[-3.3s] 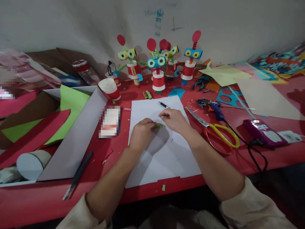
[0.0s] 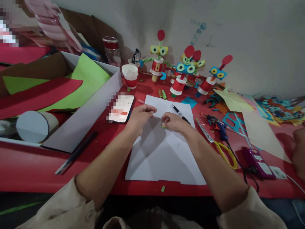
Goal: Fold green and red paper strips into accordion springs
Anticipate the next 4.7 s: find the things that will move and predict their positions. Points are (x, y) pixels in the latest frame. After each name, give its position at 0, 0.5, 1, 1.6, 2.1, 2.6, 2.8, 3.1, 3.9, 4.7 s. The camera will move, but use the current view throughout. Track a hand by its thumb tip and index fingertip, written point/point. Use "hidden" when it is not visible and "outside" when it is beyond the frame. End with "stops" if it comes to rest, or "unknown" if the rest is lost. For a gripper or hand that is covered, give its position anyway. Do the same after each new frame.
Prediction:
green accordion paper spring: (164, 125) (164, 125) (167, 125) (163, 126) (163, 126) (166, 125) (166, 125) (166, 125) (165, 118) (164, 119)
left hand: (154, 112)/(156, 111) (154, 109)/(155, 107) (154, 110)/(154, 108) (156, 112)/(157, 110) (156, 114)/(157, 112) (156, 112)/(157, 111) (154, 112)/(156, 110) (150, 111)/(153, 107) (156, 106)/(159, 111) (166, 112)/(165, 112)
right hand: (163, 126)/(162, 122) (164, 123)/(165, 121) (173, 115)/(171, 117) (163, 124)/(162, 125) (162, 123)/(161, 125) (168, 114)/(165, 117) (176, 113)/(171, 116) (168, 131)/(167, 124) (172, 116)/(171, 117) (183, 116)/(183, 110)

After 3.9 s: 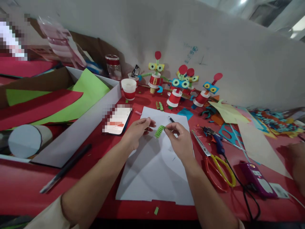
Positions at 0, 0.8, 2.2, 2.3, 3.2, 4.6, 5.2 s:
scissors with red and yellow handles: (209, 155) (209, 155) (189, 154) (188, 153) (186, 152) (195, 151) (197, 151)
left hand: (152, 118)/(155, 123) (161, 125)/(160, 124) (157, 126)/(158, 126) (157, 126)/(159, 126) stops
right hand: (167, 129)/(166, 129) (177, 130)/(177, 123) (184, 169)/(191, 154) (184, 167)/(190, 153) (184, 164)/(187, 151) (201, 157)/(198, 148) (160, 130)/(163, 122)

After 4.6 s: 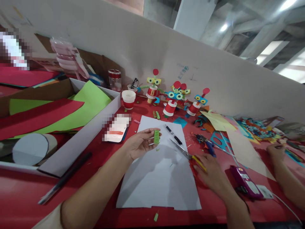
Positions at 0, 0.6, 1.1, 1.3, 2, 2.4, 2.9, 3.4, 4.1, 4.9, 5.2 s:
green accordion paper spring: (157, 137) (158, 134) (161, 133) (160, 134) (160, 132) (162, 132) (147, 128) (149, 124) (151, 120) stops
small pinkish-red accordion paper spring: (137, 122) (137, 122) (137, 122) (137, 122) (137, 122) (137, 122) (137, 122) (137, 121) (138, 121) (158, 132) (158, 133)
left hand: (155, 132)/(157, 129) (157, 132)/(157, 129) (160, 137)/(157, 131) (160, 138)/(158, 132) (159, 135)/(157, 133) (162, 137)/(160, 135) (152, 129)/(148, 128) unknown
right hand: (195, 162)/(192, 154) (158, 137)/(161, 130) (161, 138)/(165, 129) (163, 137)/(166, 129) (159, 139)/(164, 128) (160, 138)/(163, 129) (155, 145)/(154, 136) (155, 147)/(151, 145) (153, 145)/(149, 148) (163, 135)/(162, 129) (163, 135)/(162, 134)

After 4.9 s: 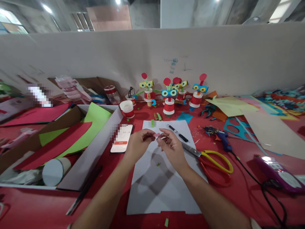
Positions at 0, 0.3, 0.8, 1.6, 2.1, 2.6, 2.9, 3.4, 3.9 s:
small pinkish-red accordion paper spring: (157, 135) (156, 137) (156, 138) (147, 135) (148, 138) (154, 139) (151, 130) stops
left hand: (155, 137)/(157, 135) (157, 140)/(156, 135) (156, 140)/(154, 133) (146, 135)/(150, 134) (144, 138)/(150, 133) (150, 139)/(153, 134) (147, 137)/(151, 128) (88, 140)/(96, 136) unknown
right hand: (159, 138)/(159, 131) (160, 138)/(159, 136) (159, 141)/(157, 138) (159, 145)/(157, 138) (160, 148)/(156, 143) (155, 165)/(153, 157) (156, 153)/(150, 147) (147, 155)/(144, 150) (149, 154)/(147, 158)

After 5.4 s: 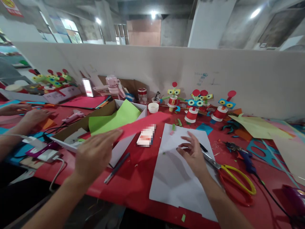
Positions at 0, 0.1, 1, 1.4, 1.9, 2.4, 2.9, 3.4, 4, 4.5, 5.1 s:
long red paper strip: (136, 128) (146, 142) (179, 182) (179, 180) (178, 179) (178, 179) (177, 179) (178, 179) (181, 179) (188, 149) (169, 145)
left hand: (110, 142)/(122, 132) (121, 156)/(137, 144) (153, 184)/(160, 182) (157, 172)/(156, 160) (157, 172)/(154, 158) (157, 173)/(155, 158) (164, 191)/(169, 177) (166, 203)/(164, 177) (165, 177)/(167, 169) (181, 163)/(176, 165) (175, 136)/(173, 136)
right hand: (178, 149)/(186, 133) (184, 149)/(201, 130) (206, 201)/(198, 197) (200, 185)/(200, 170) (197, 183)/(200, 167) (199, 181)/(201, 169) (187, 199)/(183, 183) (189, 212)/(196, 187) (199, 211)/(205, 190) (198, 174)/(201, 164) (175, 156)/(178, 163)

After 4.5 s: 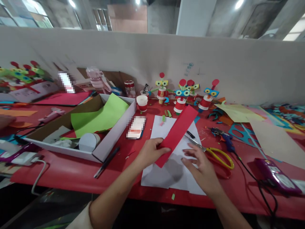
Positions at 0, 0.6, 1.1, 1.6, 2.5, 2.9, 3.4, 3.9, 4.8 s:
scissors with red and yellow handles: (204, 149) (204, 149) (204, 149) (204, 149) (204, 149) (204, 149) (204, 149) (196, 151) (177, 162)
long red paper strip: (176, 135) (158, 133) (160, 131) (156, 120) (155, 116) (156, 117) (154, 117) (150, 115) (146, 114)
left hand: (170, 148)/(165, 151) (163, 125)/(162, 125) (160, 122)/(159, 122) (166, 125)/(165, 125) (164, 126)/(162, 125) (163, 127)/(162, 125) (162, 125)/(159, 122) (157, 121)/(153, 119) (154, 120)/(150, 118)
right hand: (185, 156)/(188, 147) (165, 144)/(168, 149) (168, 140)/(169, 145) (168, 138)/(169, 147) (197, 143)/(196, 141) (214, 159)/(207, 149) (210, 156)/(206, 149) (196, 157)/(184, 152) (186, 161)/(169, 162)

